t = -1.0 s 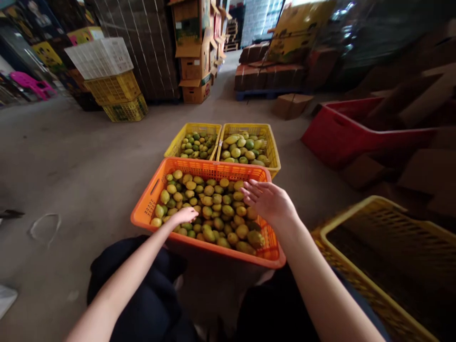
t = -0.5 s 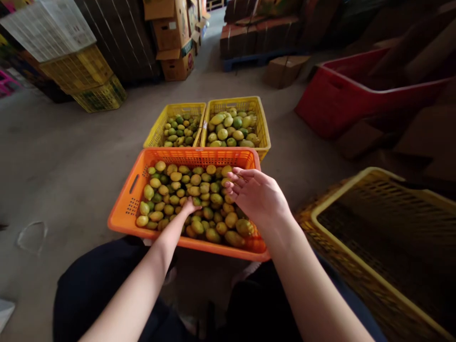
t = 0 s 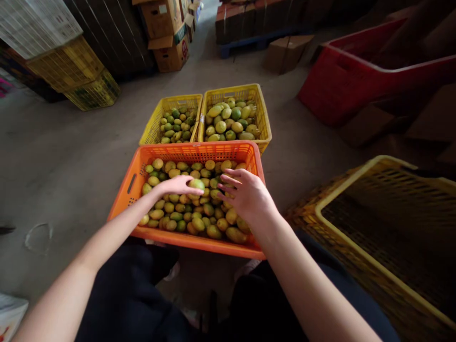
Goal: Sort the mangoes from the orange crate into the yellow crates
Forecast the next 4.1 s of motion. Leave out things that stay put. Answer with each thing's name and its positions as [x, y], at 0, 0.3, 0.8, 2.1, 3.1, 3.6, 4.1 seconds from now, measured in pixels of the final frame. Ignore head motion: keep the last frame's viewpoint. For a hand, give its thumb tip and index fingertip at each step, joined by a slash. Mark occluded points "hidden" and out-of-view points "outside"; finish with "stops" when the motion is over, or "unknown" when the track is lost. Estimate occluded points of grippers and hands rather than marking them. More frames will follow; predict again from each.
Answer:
green and yellow mango: [197, 186] [228, 186] [239, 181] [194, 184] hidden [174, 196] [180, 194]
large yellow mango: hidden hidden [194, 196] [166, 179] [161, 186] [148, 198] [156, 194]
left hand: [200, 196]/[196, 190] [196, 173]/[196, 175] [199, 201]/[193, 194] [150, 171]/[170, 162] [149, 169]/[161, 168] [123, 170]/[151, 155] [138, 163]/[153, 157]
right hand: [233, 170]/[230, 169] [226, 167]/[223, 171] [238, 164]/[237, 166] [197, 167]/[187, 175] unknown

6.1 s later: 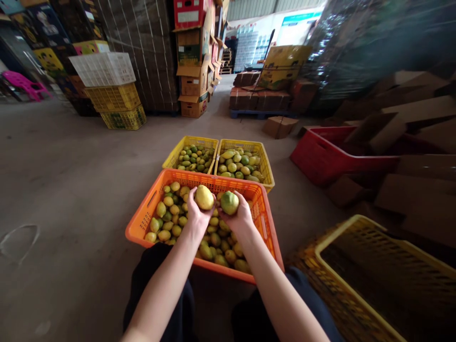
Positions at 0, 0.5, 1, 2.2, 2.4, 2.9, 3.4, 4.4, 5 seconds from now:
green and yellow mango: [229, 202] [232, 199] [232, 203] [199, 189] [199, 190] [203, 192] [206, 194] stops
large yellow mango: [204, 198] [200, 195] [203, 196] [211, 203] [235, 187] [236, 198] [232, 196] [229, 202] [232, 203]
left hand: [196, 187]/[200, 188] [193, 184]/[199, 182] [196, 184]/[202, 182] [192, 185]/[202, 181] [185, 182]/[192, 180] [195, 182]/[200, 182] [199, 182]/[206, 185] [199, 184]/[207, 183] [203, 183]/[209, 185]
right hand: [232, 193]/[228, 193] [234, 191]/[228, 191] [234, 187]/[226, 194] [201, 213]/[213, 190] [225, 191]/[233, 182] [240, 184]/[234, 186] [237, 184]/[233, 186] [235, 191]/[229, 192] [237, 192]/[233, 194]

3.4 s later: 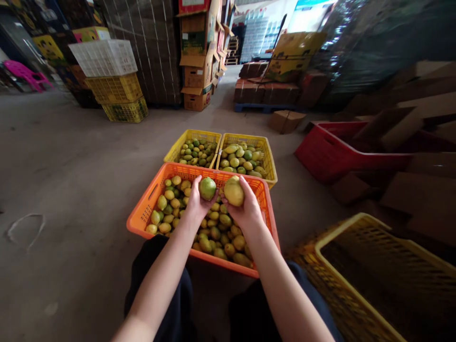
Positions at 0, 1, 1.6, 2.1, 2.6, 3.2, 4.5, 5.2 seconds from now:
green and yellow mango: [207, 188] [207, 188] [208, 188] [208, 186] [207, 182] [210, 177] [209, 176] [205, 184]
left hand: [201, 176]/[208, 179] [201, 178]/[209, 177] [205, 177]/[211, 179] [201, 180]/[212, 180] [209, 176]/[205, 174] [220, 188]/[205, 169] [201, 176]/[209, 171] [195, 174]/[212, 181]
right hand: [239, 179]/[235, 180] [237, 186]/[231, 187] [239, 187]/[235, 188] [239, 188]/[232, 188] [232, 182]/[237, 180] [226, 188]/[240, 175] [247, 181]/[238, 179] [243, 181]/[234, 181]

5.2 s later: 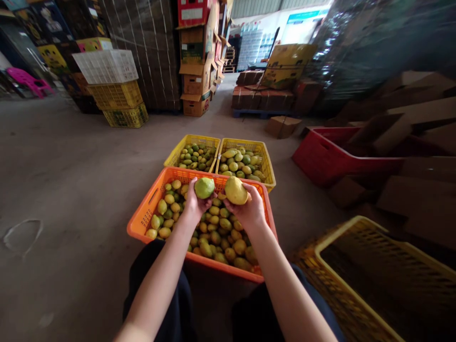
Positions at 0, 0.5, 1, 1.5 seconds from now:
green and yellow mango: [204, 188] [208, 188] [227, 285] [204, 148]
large yellow mango: [236, 191] [232, 191] [254, 194] [255, 200]
left hand: [195, 178]/[212, 185] [202, 178]/[209, 182] [239, 308]/[238, 297] [159, 181]/[162, 179]
right hand: [242, 185]/[233, 184] [239, 189]/[237, 183] [258, 183]/[254, 184] [257, 190]/[253, 190]

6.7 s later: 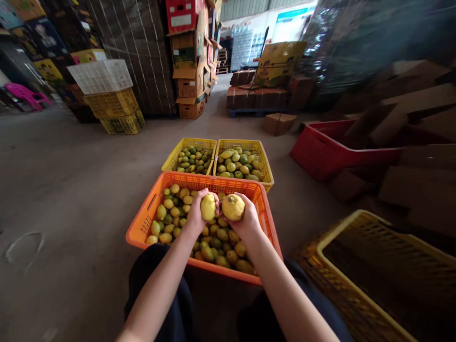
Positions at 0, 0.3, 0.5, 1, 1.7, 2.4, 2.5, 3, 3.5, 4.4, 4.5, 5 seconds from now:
large yellow mango: [233, 207] [228, 206] [228, 208] [229, 208] [228, 206] [224, 199] stops
left hand: [206, 189]/[214, 200] [203, 193]/[209, 203] [202, 195]/[207, 206] [203, 193]/[210, 205] [200, 187]/[208, 195] [195, 192]/[200, 190] [195, 193]/[199, 191] [197, 193]/[200, 190] [199, 191]/[205, 189] stops
right hand: [235, 193]/[230, 197] [227, 191]/[223, 196] [226, 191]/[224, 196] [227, 191]/[224, 196] [227, 191]/[221, 194] [228, 192]/[218, 191] stops

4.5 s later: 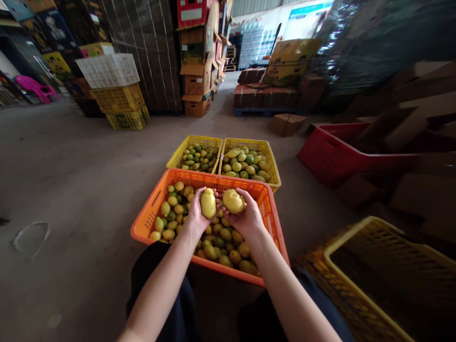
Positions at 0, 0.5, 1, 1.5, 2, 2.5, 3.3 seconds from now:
small yellow mango: [208, 202] [208, 202] [208, 202] [208, 202] [208, 202] [208, 197] [207, 187]
left hand: [207, 189]/[213, 189] [207, 188]/[213, 189] [205, 191]/[213, 188] [205, 191]/[213, 188] [205, 191]/[212, 188] [203, 189]/[211, 188] [209, 185]/[209, 178]
right hand: [235, 190]/[227, 191] [235, 190]/[227, 191] [234, 190]/[226, 192] [234, 190]/[226, 192] [234, 190]/[227, 192] [236, 191]/[231, 191] [231, 190]/[234, 184]

